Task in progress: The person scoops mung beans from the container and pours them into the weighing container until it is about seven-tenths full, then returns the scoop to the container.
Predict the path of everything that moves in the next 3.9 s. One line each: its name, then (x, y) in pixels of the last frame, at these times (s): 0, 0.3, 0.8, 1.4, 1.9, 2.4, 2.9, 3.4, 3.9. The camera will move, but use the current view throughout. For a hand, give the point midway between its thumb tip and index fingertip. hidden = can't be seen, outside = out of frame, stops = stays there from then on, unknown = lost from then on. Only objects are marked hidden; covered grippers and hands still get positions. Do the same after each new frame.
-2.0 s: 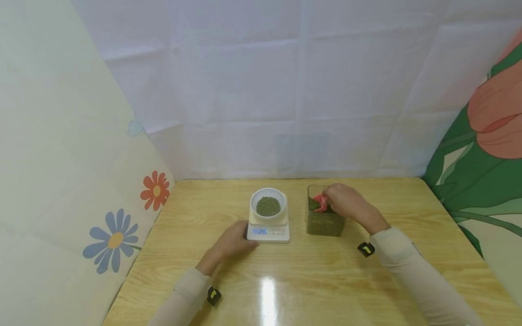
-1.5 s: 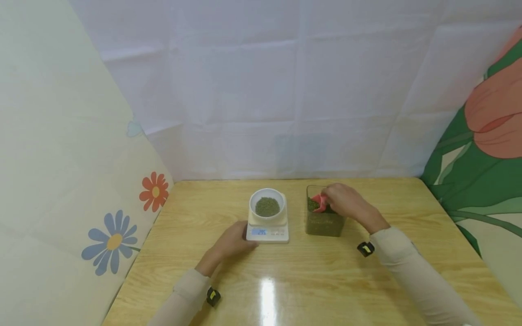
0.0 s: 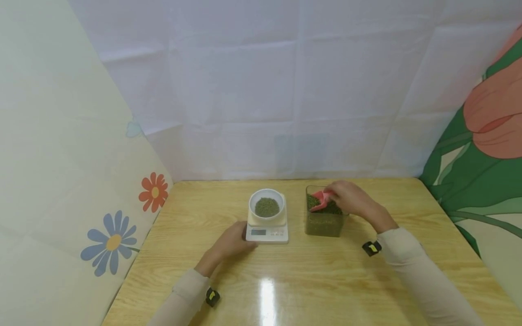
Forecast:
right hand: (329, 197) (329, 197) (330, 197) (332, 197) (334, 196) (337, 195) (339, 193) stops

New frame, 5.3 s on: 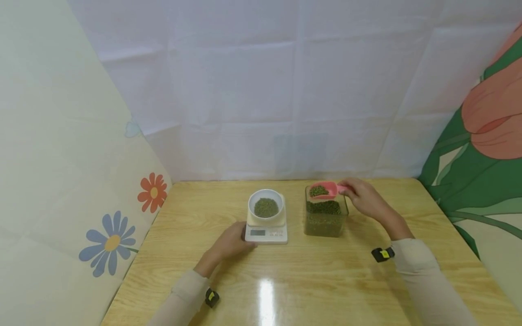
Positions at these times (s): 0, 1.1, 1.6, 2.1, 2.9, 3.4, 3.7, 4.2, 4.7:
pink plastic scoop: (325, 191) (318, 183) (315, 181) (310, 179) (301, 179) (295, 180) (291, 180) (287, 182) (283, 184)
right hand: (342, 190) (335, 183) (332, 180) (328, 179) (318, 179) (312, 179) (308, 180) (304, 181) (298, 183)

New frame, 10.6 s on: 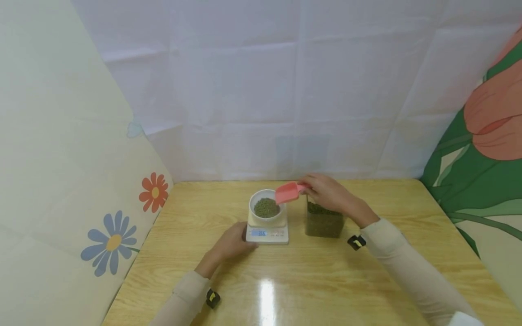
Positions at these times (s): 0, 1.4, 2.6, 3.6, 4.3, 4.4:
pink plastic scoop: (288, 192) (315, 187) (331, 190) (333, 197) stops
right hand: (302, 189) (332, 187) (346, 189) (345, 197) stops

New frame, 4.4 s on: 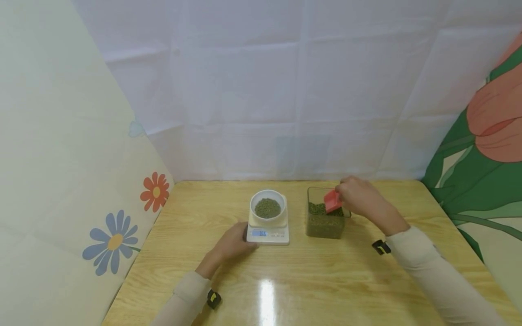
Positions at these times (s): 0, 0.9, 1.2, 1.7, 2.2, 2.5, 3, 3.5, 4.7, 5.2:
pink plastic scoop: (334, 200) (329, 202) (328, 203) (327, 203) (326, 204) stops
right hand: (344, 199) (340, 203) (340, 203) (338, 204) (337, 205) (336, 205) (336, 204) (334, 204) stops

